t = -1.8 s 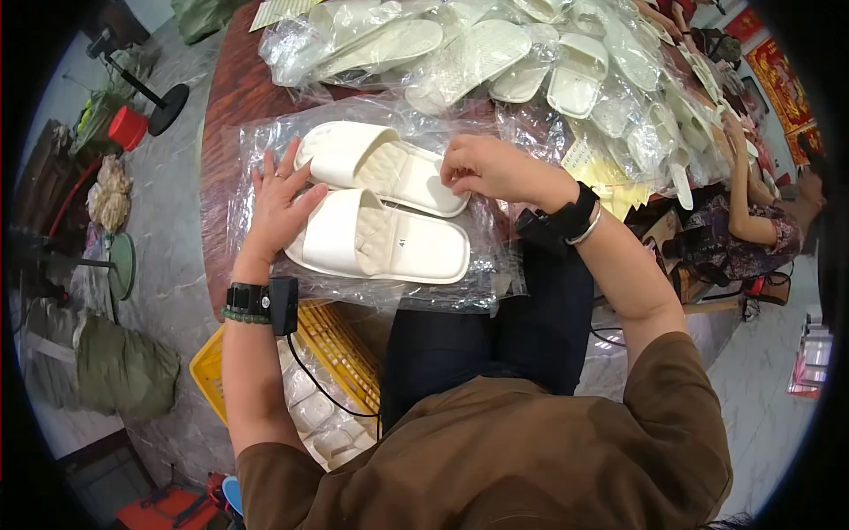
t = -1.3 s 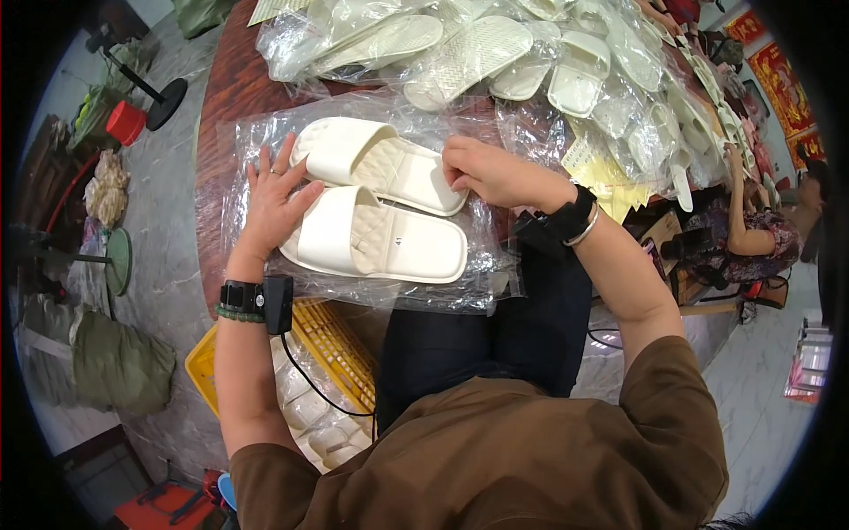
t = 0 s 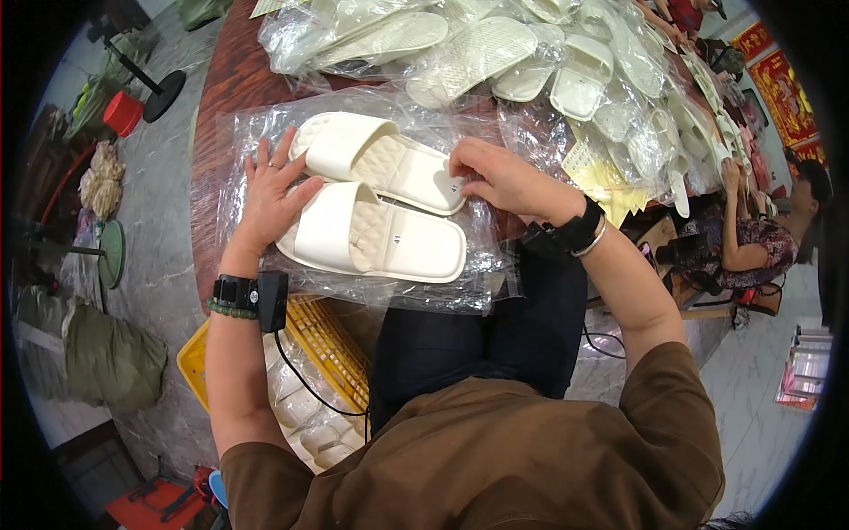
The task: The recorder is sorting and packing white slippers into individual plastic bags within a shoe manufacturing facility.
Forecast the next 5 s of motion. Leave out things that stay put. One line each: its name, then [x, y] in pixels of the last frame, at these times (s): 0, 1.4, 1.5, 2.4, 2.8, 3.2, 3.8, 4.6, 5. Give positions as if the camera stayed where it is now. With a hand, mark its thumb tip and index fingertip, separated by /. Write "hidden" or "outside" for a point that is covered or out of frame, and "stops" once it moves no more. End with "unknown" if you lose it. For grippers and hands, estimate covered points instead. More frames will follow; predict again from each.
pair of white slippers: [375, 200] [375, 200] [375, 200] [375, 200] [375, 200] [375, 200] [362, 201] [632, 87] hidden
right hand: [466, 190]/[457, 180] [455, 190]/[454, 182] [460, 188]/[455, 179] [427, 172]/[419, 161] [419, 166]/[408, 157] [416, 170]/[396, 147] [389, 186]/[383, 161] [655, 86]/[647, 75] [702, 68]/[701, 62]

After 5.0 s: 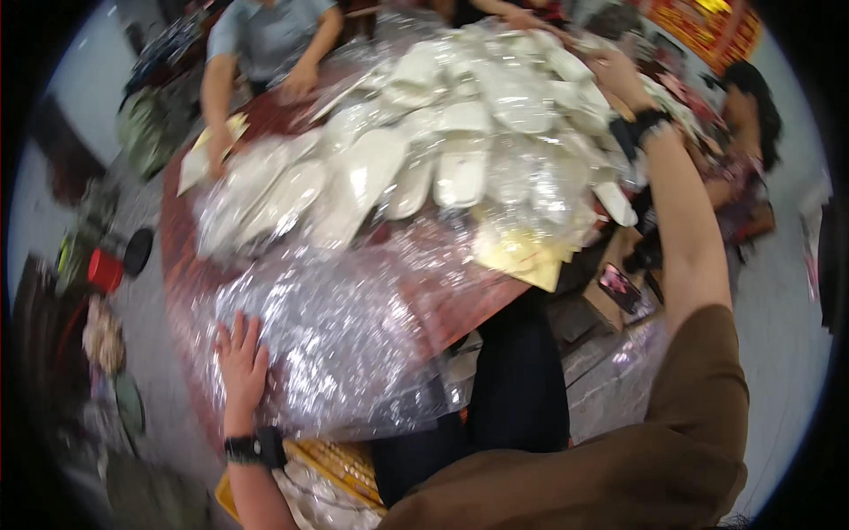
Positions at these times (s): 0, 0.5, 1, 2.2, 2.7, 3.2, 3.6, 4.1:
bunch of bagged white slippers: hidden outside hidden [361, 524] [359, 529] [365, 527] outside outside
left hand: [263, 351]/[254, 321] [284, 323]/[272, 299] [157, 447]/[142, 424] [384, 504]/[372, 490] [380, 503]/[380, 496] [393, 500]/[395, 498] [360, 525]/[363, 524] outside
right hand: [589, 63]/[586, 56] [327, 360]/[288, 349] [308, 353]/[271, 327] unknown

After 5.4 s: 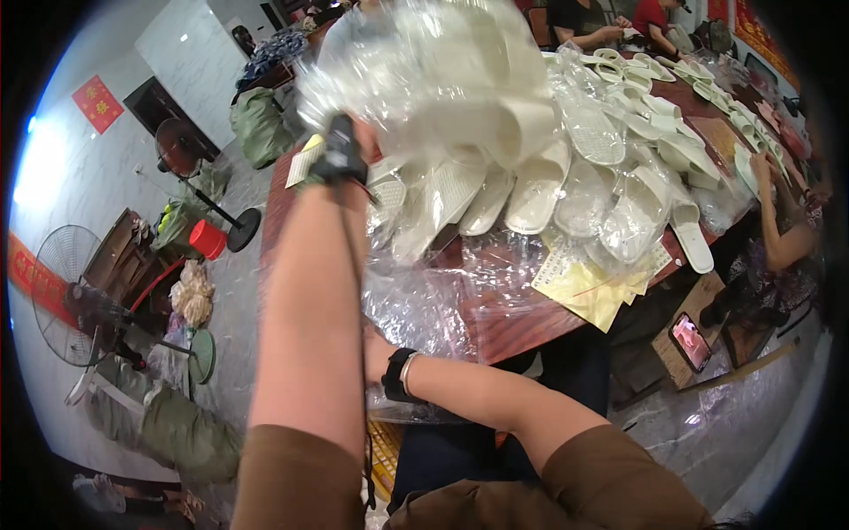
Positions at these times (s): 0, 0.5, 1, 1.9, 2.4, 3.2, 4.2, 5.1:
bunch of bagged white slippers: [438, 79] [509, 148] [485, 202] stops
bunch of bagged white slippers: hidden hidden hidden [312, 468] [315, 472] [308, 501] [46, 273] [504, 105]
left hand: [348, 139]/[342, 120] [404, 150]/[413, 144] [183, 370]/[190, 351] [340, 459]/[337, 442] [347, 463]/[347, 448] [309, 513]/[308, 513] unknown
right hand: [323, 376]/[314, 346] [346, 374]/[328, 352] [334, 386]/[314, 353] [344, 378]/[319, 349] [344, 390]/[324, 347] [354, 384]/[328, 349] [325, 400]/[303, 363] [309, 402]/[291, 366]

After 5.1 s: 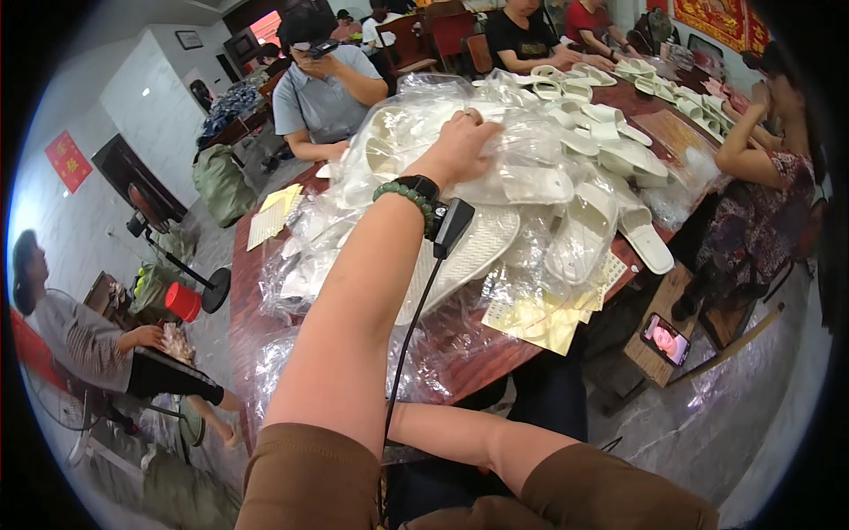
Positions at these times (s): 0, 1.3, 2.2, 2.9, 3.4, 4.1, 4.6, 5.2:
bunch of bagged white slippers: [458, 152] [442, 169] [442, 169] hidden hidden hidden hidden hidden
pair of white slippers: hidden [391, 167] [391, 167] [382, 158] [343, 171] [179, 334] [331, 397] [336, 401]
clear plastic bag: hidden [396, 159] [396, 159] [391, 151] [356, 165] [194, 331] [349, 396] [354, 403]
left hand: [487, 159]/[498, 131] [333, 411]/[310, 371] [355, 433]/[331, 371] unknown
right hand: [308, 433]/[291, 401] [335, 434]/[315, 398] [376, 418]/[352, 364] [433, 189]/[396, 154] [395, 158]/[385, 140] [244, 350]/[210, 335] [379, 451]/[352, 439] [399, 431]/[412, 426]

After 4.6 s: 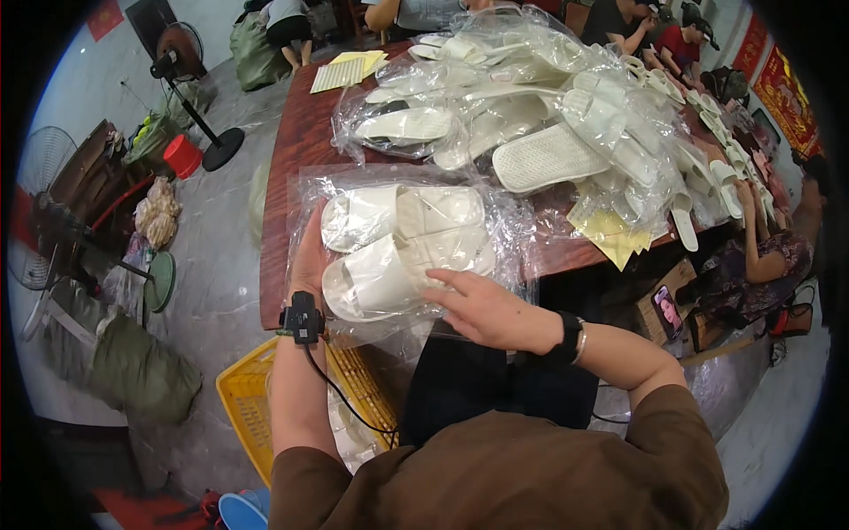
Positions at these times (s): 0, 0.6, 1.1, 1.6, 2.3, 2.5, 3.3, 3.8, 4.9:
pair of white slippers: [402, 249] [405, 256] [405, 250] [403, 257] [406, 254] [408, 257] [401, 253] [395, 242] [370, 242]
clear plastic bag: [418, 254] [420, 264] [421, 255] [421, 262] [430, 259] [425, 262] [432, 255] [417, 245] [382, 240]
left hand: [321, 213]/[340, 199] [334, 230]/[326, 206] [335, 226]/[328, 201] [337, 231]/[328, 207] [336, 229]/[326, 204] [337, 230]/[327, 206] [333, 223]/[332, 205] [295, 227]/[307, 209] [316, 224]/[306, 193]
right hand: [455, 316]/[433, 295] [488, 295]/[487, 297] [474, 245]/[472, 256] [458, 270]/[458, 289] [559, 281]/[534, 281] [536, 272]/[506, 272] [455, 276]/[425, 242] [399, 248]/[389, 233] [369, 250]/[370, 240]

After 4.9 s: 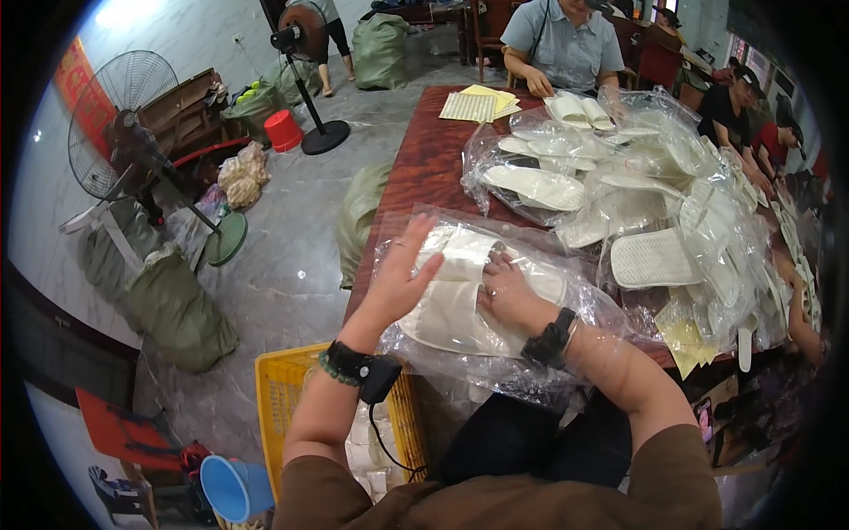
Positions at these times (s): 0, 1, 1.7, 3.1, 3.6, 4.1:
pair of white slippers: [475, 289] [700, 349] [495, 313] [530, 323] stops
clear plastic bag: [501, 299] [538, 320] stops
left hand: [436, 259]/[432, 224] [445, 304]/[433, 245] [431, 290]/[428, 242] [482, 328]/[466, 258] [486, 331]/[468, 258] unknown
right hand: [472, 296]/[474, 285] [697, 353]/[695, 324] [488, 316]/[498, 279] [567, 366]/[564, 355] stops

